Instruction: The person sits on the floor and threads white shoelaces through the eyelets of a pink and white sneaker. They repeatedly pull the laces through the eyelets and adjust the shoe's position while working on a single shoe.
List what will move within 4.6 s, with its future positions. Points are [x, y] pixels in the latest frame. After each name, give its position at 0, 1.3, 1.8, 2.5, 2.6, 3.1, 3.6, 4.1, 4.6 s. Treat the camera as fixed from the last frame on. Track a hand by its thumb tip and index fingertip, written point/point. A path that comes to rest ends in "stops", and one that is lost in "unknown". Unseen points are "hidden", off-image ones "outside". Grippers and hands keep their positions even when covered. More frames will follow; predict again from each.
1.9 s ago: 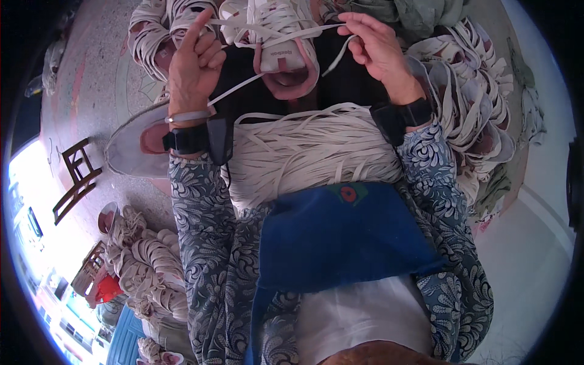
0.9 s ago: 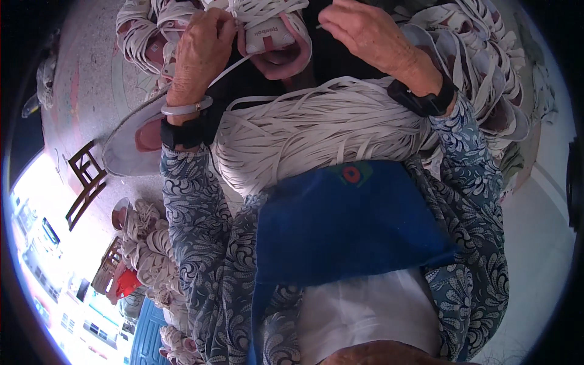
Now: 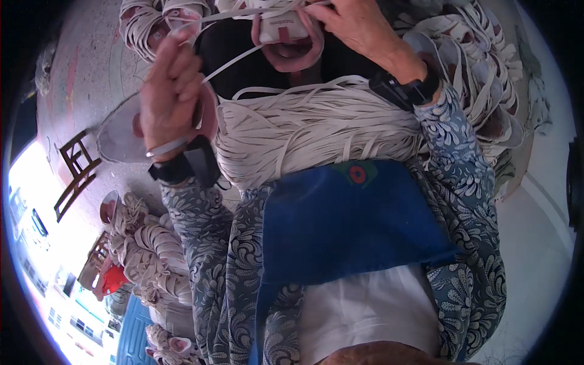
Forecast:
pink and white sneaker upper: [286, 23] [288, 9] [284, 6] [292, 3] stops
flat white shoelace: [260, 9] outside outside outside outside outside outside stops
left hand: [175, 42]/[197, 35] [244, 23]/[249, 17] [238, 15]/[245, 13] [270, 20]/[262, 17] [272, 17]/[262, 14] [268, 15]/[253, 14] [268, 19]/[263, 9] [263, 21]/[257, 19] [261, 14]/[256, 15]
right hand: [314, 10]/[321, 12] [301, 12]/[306, 10] [271, 37]/[283, 30] [283, 28]/[293, 23] [282, 29]/[293, 23] [281, 28]/[288, 22] [279, 27]/[289, 23] [275, 29]/[284, 17] [277, 29]/[285, 24]

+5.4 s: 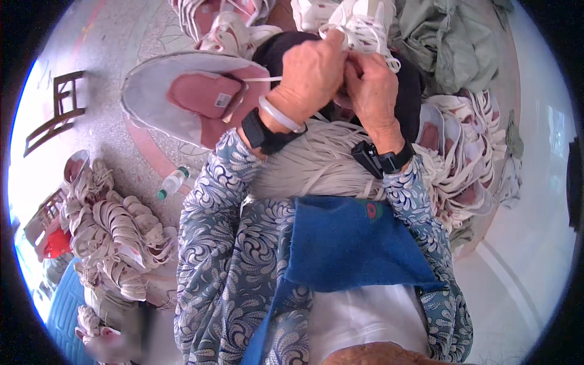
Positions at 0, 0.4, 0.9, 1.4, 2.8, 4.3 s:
pink and white sneaker upper: [360, 44] [361, 45] [348, 41] [354, 55] hidden hidden
pink and white sneaker upper: hidden hidden hidden hidden [340, 46] [277, 40]
left hand: [348, 53]/[334, 43] [343, 50]/[322, 31] [347, 101]/[343, 88] [349, 113]/[337, 107] [231, 67]/[213, 31] [254, 74]/[212, 31]
right hand: [348, 63]/[348, 56] [388, 41]/[390, 40] [360, 39]/[364, 22] [381, 41]/[367, 27] [361, 21]/[378, 14] [337, 22]/[337, 12]

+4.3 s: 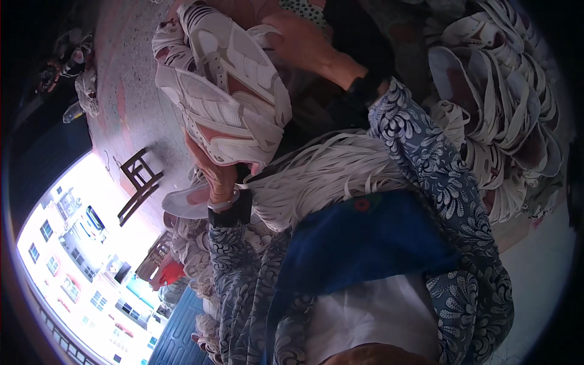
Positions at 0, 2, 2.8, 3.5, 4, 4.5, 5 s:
pink and white sneaker upper: [233, 96] [273, 81] [288, 73] [295, 91] [287, 85] stops
flat white shoelace: hidden hidden hidden hidden hidden [480, 98] [539, 129]
left hand: [230, 138]/[187, 125] [271, 113]/[232, 83] [296, 109]/[289, 80] [291, 126]/[276, 105] outside/[375, 363] outside/[398, 341] [491, 184]/[495, 113]
right hand: [268, 39]/[263, 27] [314, 67]/[311, 40] [312, 92]/[296, 64] [389, 77]/[380, 73] [475, 120]/[471, 105] [497, 90]/[489, 80] unknown

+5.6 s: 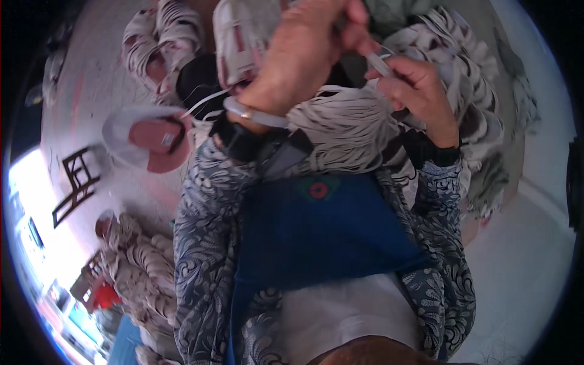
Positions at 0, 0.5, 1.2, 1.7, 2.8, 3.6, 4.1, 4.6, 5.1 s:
pink and white sneaker upper: [246, 41] [246, 41] [246, 41] [246, 41] [246, 41] [246, 41] [246, 41] [246, 41] [241, 60]
flat white shoelace: [379, 64] [442, 54] [348, 26] [221, 31] [294, 72] [275, 85] [285, 87] [275, 82] [274, 92]
left hand: outside/[360, 16] [401, 74]/[398, 55] [376, 112]/[379, 90] [131, 32]/outside [182, 101]/[196, 98] [187, 119]/[198, 117] [222, 76]/[229, 69] [178, 63]/[184, 58] [223, 47]/[219, 56]
right hand: [381, 84]/[371, 76] [485, 68]/[478, 66] [504, 85]/[497, 82] outside [339, 42]/[333, 36] [295, 26]/[293, 19] [286, 44]/[280, 37] [293, 44]/[293, 39] [249, 34]/[257, 32]

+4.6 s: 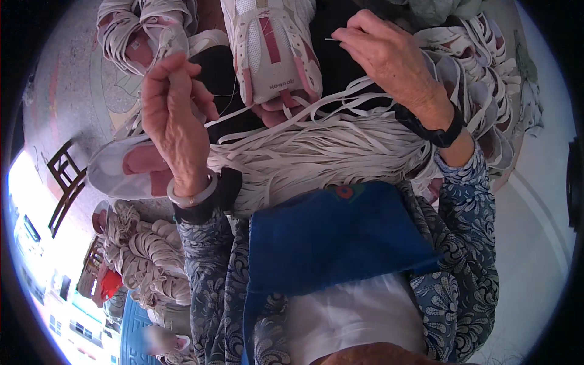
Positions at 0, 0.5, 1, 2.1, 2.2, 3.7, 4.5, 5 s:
pink and white sneaker upper: [274, 53] [273, 59] [275, 62] [280, 63] [281, 64] [280, 61] [276, 46] [274, 36]
flat white shoelace: [324, 100] [318, 108] [315, 111] [318, 114] [319, 115] [318, 112] [302, 119] [289, 129]
left hand: [179, 66]/[187, 54] [244, 35]/[235, 43] [250, 35]/[242, 40] [257, 37]/[248, 44] [258, 38]/[249, 43] [254, 42]/[245, 39] [219, 50]/[233, 51] [198, 40]/[217, 34]
right hand: [344, 44]/[344, 37] [288, 24]/[300, 22] [287, 26]/[299, 24] [286, 27]/[294, 26] [288, 23]/[295, 21] [275, 20]/[285, 18] [264, 26]/[271, 20] [230, 39]/[239, 64]

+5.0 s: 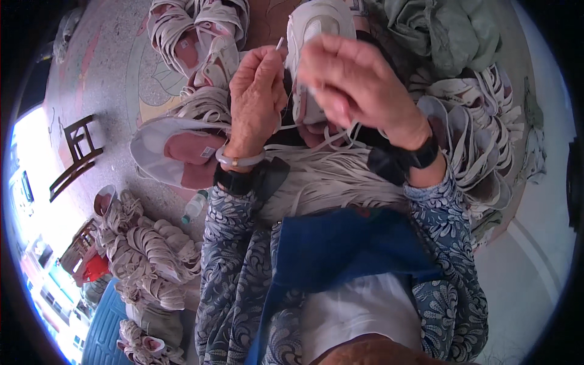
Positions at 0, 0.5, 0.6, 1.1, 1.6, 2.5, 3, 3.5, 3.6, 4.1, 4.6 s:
flat white shoelace: [333, 137] [338, 135] [338, 136] [332, 138] [201, 87] [347, 75] [364, 92] [400, 101] [360, 62] [317, 44] [311, 48]
left hand: [271, 52]/[285, 52] [306, 59]/[316, 60] [311, 62]/[317, 60] [239, 47]/[253, 42] [36, 256]/[35, 247] [341, 94]/[330, 92] [353, 96]/[357, 94] [107, 125]/[100, 99] [203, 73]/[212, 51] [285, 63]/[283, 61] [281, 44]/[275, 45]
right hand: [314, 58]/[311, 78] [318, 60]/[310, 55] [317, 61]/[312, 54] [372, 33]/[358, 24] [360, 47]/[360, 45] [375, 128]/[380, 97] [410, 92]/[401, 80] [547, 134]/[555, 124] [505, 81]/[506, 66] [336, 48]/[337, 43] [336, 49]/[337, 46]

